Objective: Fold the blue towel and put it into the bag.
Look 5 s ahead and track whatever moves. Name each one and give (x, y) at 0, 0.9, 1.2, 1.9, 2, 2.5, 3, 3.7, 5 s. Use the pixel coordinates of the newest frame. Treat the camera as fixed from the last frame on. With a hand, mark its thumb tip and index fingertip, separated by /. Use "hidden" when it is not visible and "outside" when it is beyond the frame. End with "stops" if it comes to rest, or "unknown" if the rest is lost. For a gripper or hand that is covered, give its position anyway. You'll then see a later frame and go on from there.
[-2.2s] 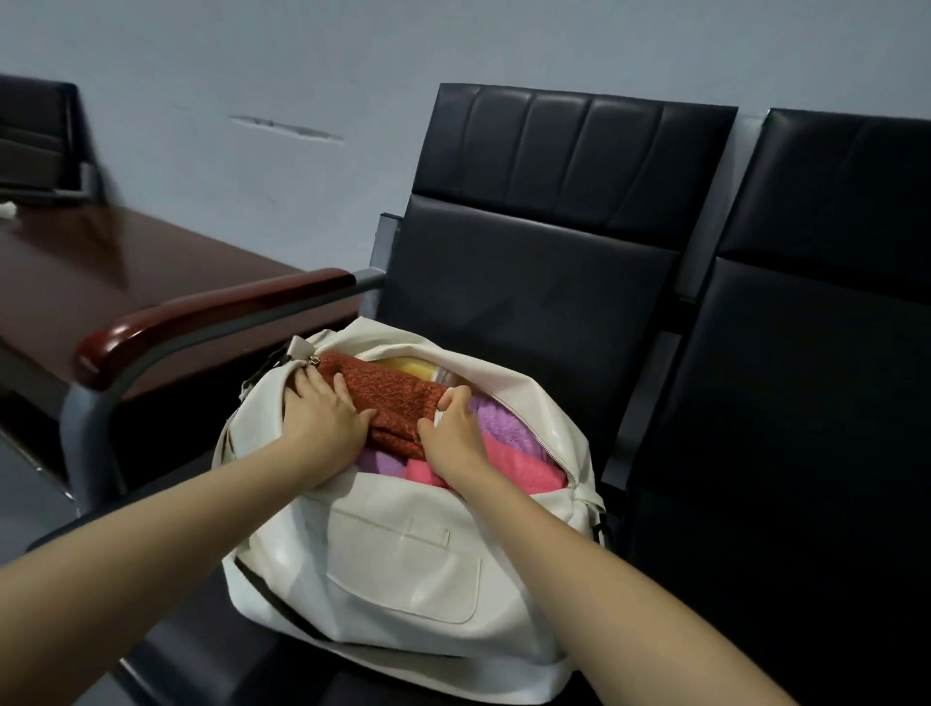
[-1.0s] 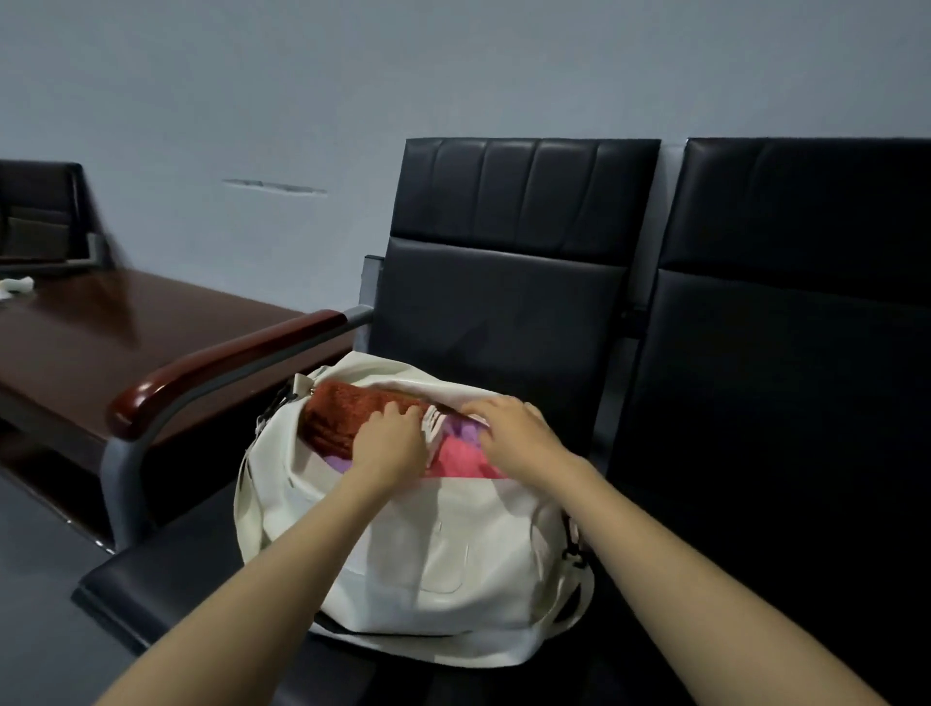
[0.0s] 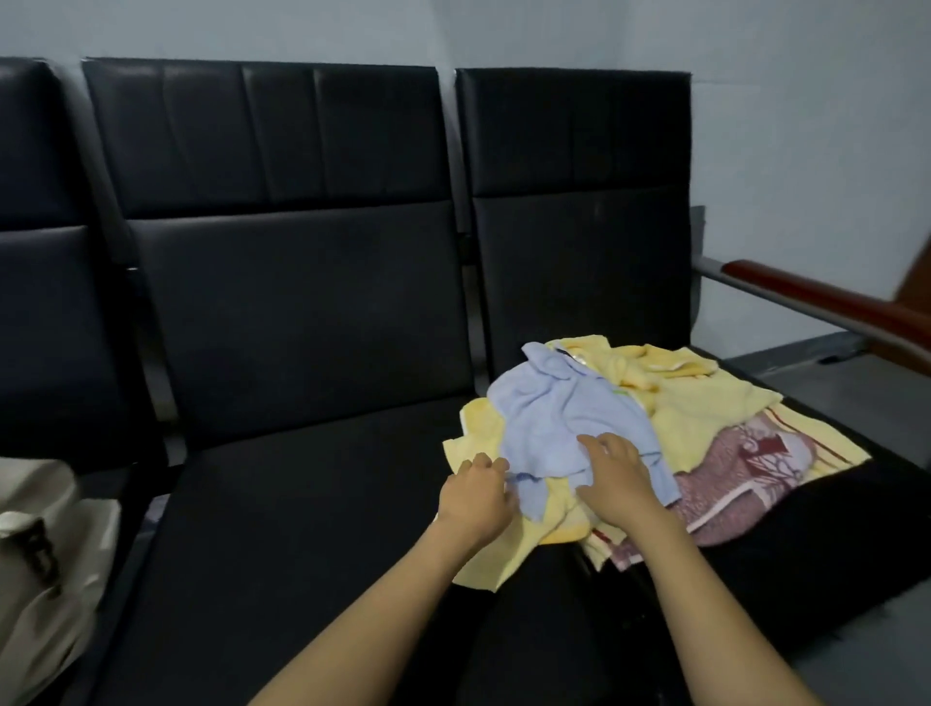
light blue striped towel: (567, 422) (509, 452) (359, 536) (305, 629) (291, 630) (251, 625) (281, 511) (309, 497) (294, 585)
left hand: (513, 481)/(501, 465) (388, 442)/(390, 459) (326, 536)/(316, 525) (250, 599)/(210, 588) (231, 596)/(203, 581) (207, 561)/(197, 589) (309, 609)/(306, 542) (276, 509)/(278, 518) (265, 630)/(216, 581)
right hand: (575, 481)/(580, 432) (533, 458)/(519, 437) (386, 480)/(369, 474) (386, 616)/(409, 603) (362, 596)/(373, 594) (376, 578)/(380, 581) (373, 480)/(374, 444) (408, 504)/(402, 503) (381, 636)/(405, 587)

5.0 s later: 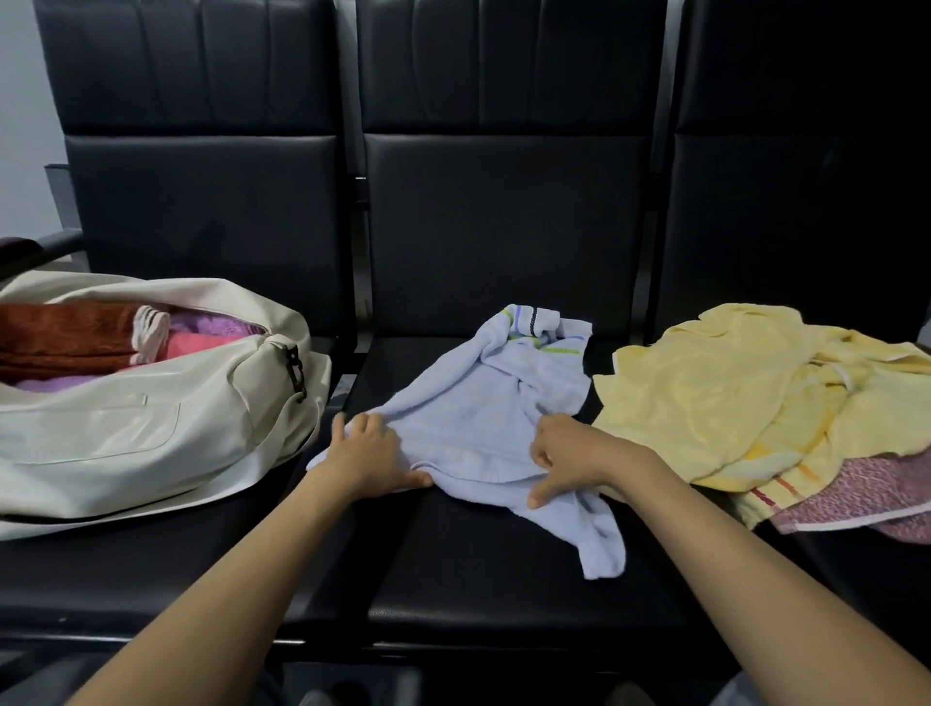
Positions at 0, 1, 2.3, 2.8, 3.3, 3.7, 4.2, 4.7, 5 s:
light blue striped towel: (483, 425) (506, 436) (525, 425) (521, 426) (506, 433) (505, 485) (520, 479) (516, 472) (500, 466)
left hand: (433, 472)/(397, 429) (477, 489)/(454, 431) (463, 416)/(446, 412) (436, 301)/(398, 293) (452, 444)/(438, 435) (499, 471)/(491, 475) (515, 471)/(501, 451) (464, 442)/(467, 429) (410, 429)/(407, 437)
right hand: (527, 506)/(554, 474) (536, 491)/(553, 452) (610, 403)/(603, 394) (606, 298)/(605, 297) (585, 446)/(581, 436) (520, 480)/(533, 479) (526, 443)/(528, 453) (559, 472)/(551, 448) (604, 427)/(604, 420)

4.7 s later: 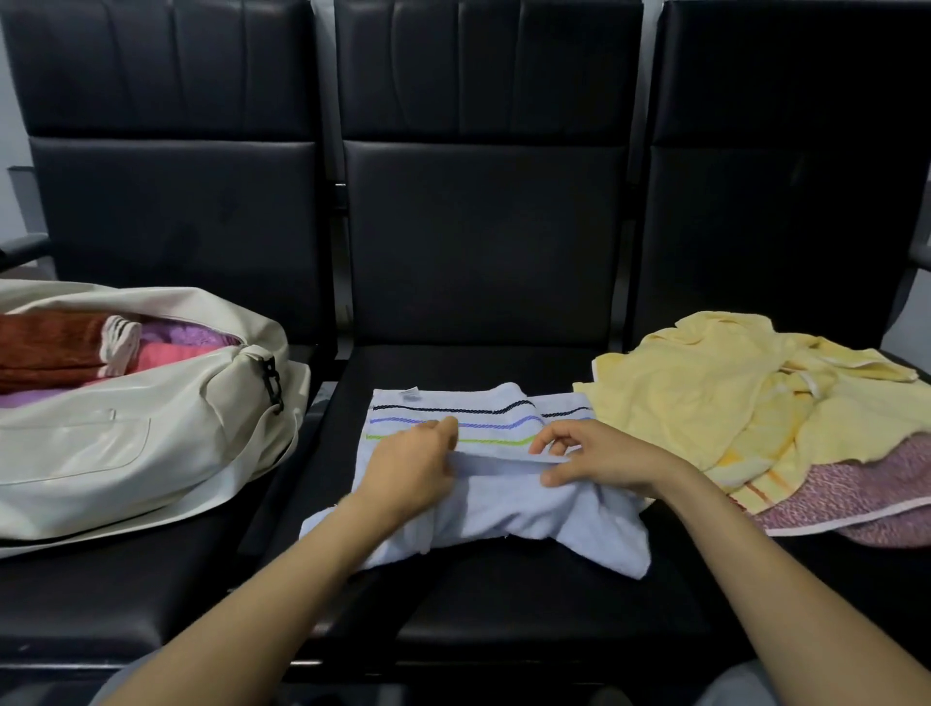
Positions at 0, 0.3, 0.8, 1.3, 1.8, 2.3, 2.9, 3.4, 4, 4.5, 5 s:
light blue striped towel: (495, 483) (480, 477) (474, 458) (468, 478) (469, 475) (471, 473) (471, 467) (466, 418) (474, 332) (493, 423) (479, 362)
left hand: (443, 453)/(447, 440) (389, 442)/(386, 449) (375, 375)/(370, 385) (385, 399)/(372, 380) (386, 390)/(374, 389) (380, 393)/(379, 388) (376, 411)/(375, 407) (360, 341)/(348, 325) (263, 202)/(235, 184) (278, 215)/(260, 193) (300, 329)/(283, 305)
right hand: (537, 483)/(530, 459) (582, 437)/(582, 430) (593, 382)/(581, 376) (567, 409)/(564, 401) (561, 390)/(562, 387) (573, 397)/(576, 392) (585, 402)/(586, 400) (608, 323)/(611, 325) (737, 155)/(740, 157) (712, 204)/(714, 202) (681, 301)/(677, 299)

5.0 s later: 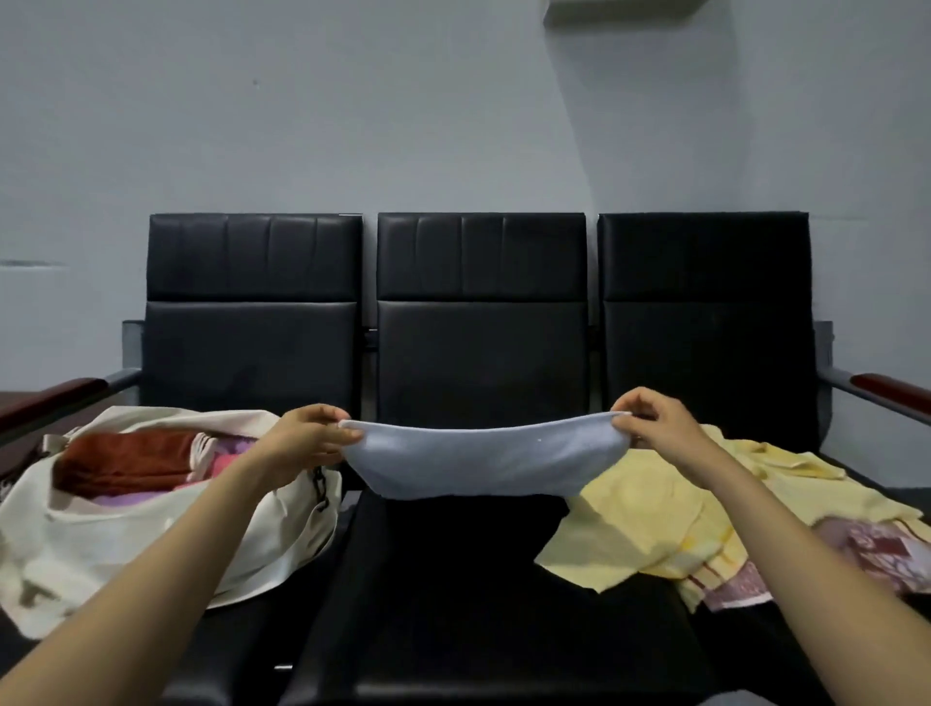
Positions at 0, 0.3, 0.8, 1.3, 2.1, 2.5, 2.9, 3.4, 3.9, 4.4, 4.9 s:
light blue striped towel: (483, 460) (486, 552) (484, 589) (484, 563) (474, 563) (490, 552) (526, 549) (524, 555) (531, 553) (496, 496) (482, 519)
left hand: (364, 439)/(353, 424) (363, 496)/(353, 482) (382, 537)/(375, 534) (380, 519)/(372, 517) (382, 509)/(370, 516) (443, 474)/(448, 486) (494, 533)/(492, 529) (485, 565)/(472, 544) (515, 531)/(505, 534) (483, 474)/(490, 470) (456, 515)/(445, 465)
right hand: (612, 417)/(609, 416) (602, 473)/(602, 465) (579, 513)/(576, 515) (576, 483)/(573, 486) (551, 531)/(548, 517) (534, 531)/(529, 522) unknown

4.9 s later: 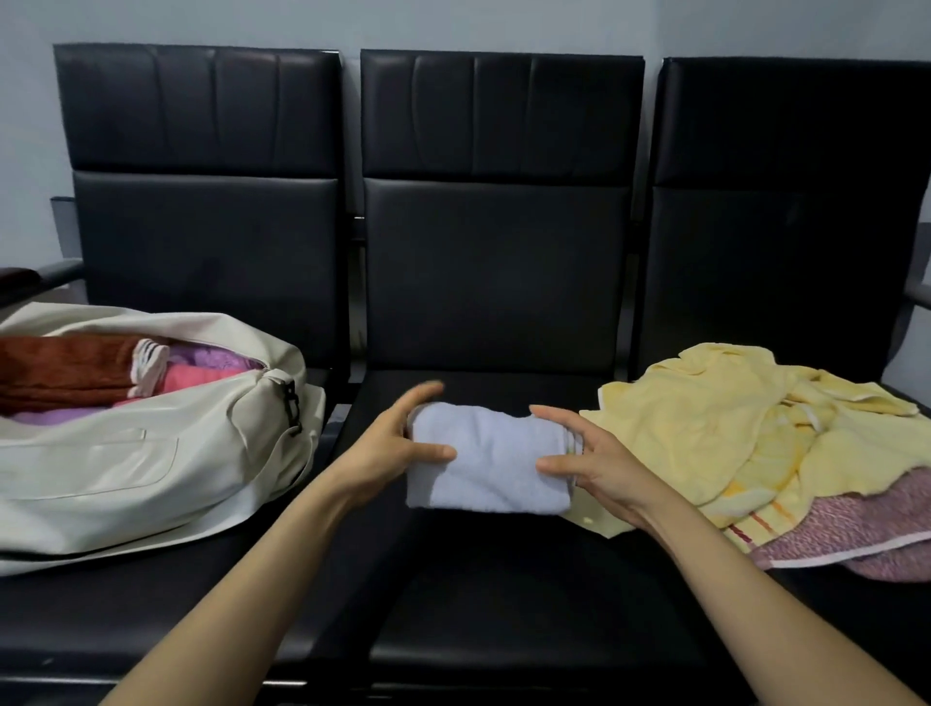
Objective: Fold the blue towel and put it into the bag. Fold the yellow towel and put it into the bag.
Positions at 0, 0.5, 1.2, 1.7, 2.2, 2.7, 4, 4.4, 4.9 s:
light blue striped towel: (489, 459) (484, 430) (482, 424) (436, 426) (279, 349) (133, 390) (125, 424) (74, 412) (74, 412)
left hand: (456, 453)/(444, 390) (435, 447)/(430, 382) (470, 434)/(444, 410) (353, 419)/(345, 409) (163, 359)/(166, 334) outside/(14, 369) (18, 399)/(39, 390) (152, 353)/(147, 366) (558, 379)/(548, 385)
right hand: (531, 467)/(525, 412) (526, 447)/(525, 398) (566, 413)/(573, 408) (483, 403)/(492, 390) (273, 325)/(295, 285) (110, 358)/(129, 323) (72, 398)/(99, 418) (225, 348)/(227, 340) (655, 379)/(654, 370)

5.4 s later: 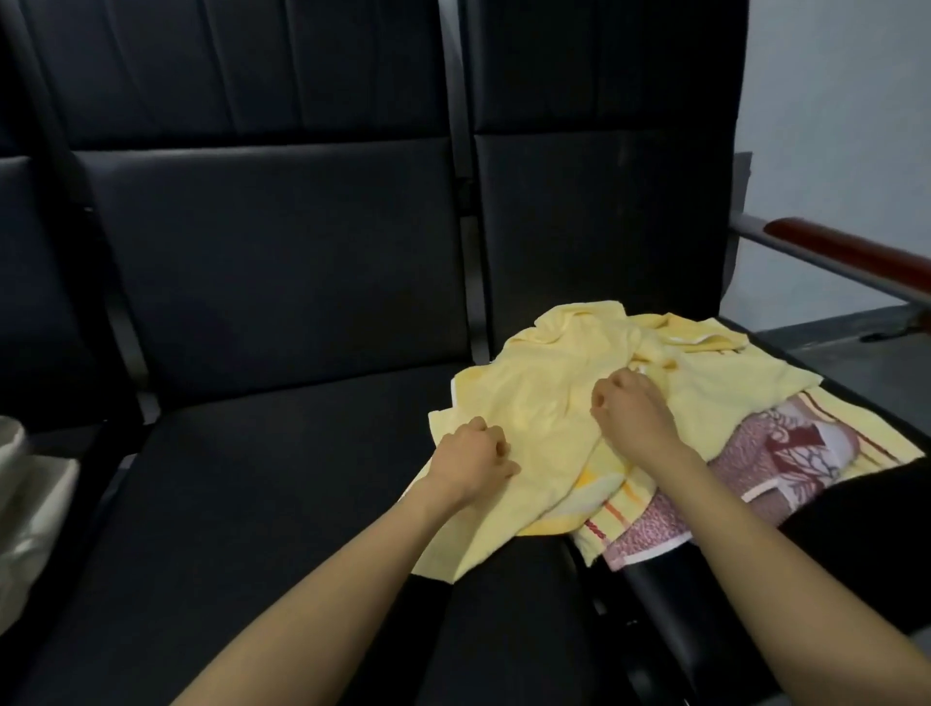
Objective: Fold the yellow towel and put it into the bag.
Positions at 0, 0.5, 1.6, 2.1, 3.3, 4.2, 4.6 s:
plain pale yellow towel: (538, 422) (491, 392) (379, 537) (328, 450) (373, 445) (379, 474) (376, 483)
left hand: (516, 456)/(501, 446) (357, 375)/(365, 388) (259, 559)/(221, 511) (213, 519)/(175, 483) (290, 524)/(291, 520) (327, 567)/(315, 542) (333, 557)/(305, 524)
right hand: (595, 401)/(596, 394) (515, 426)/(507, 418) (414, 558)/(416, 555) (324, 475)/(329, 422) (363, 533)/(374, 532) (387, 574)/(403, 548) (375, 561)/(386, 529)

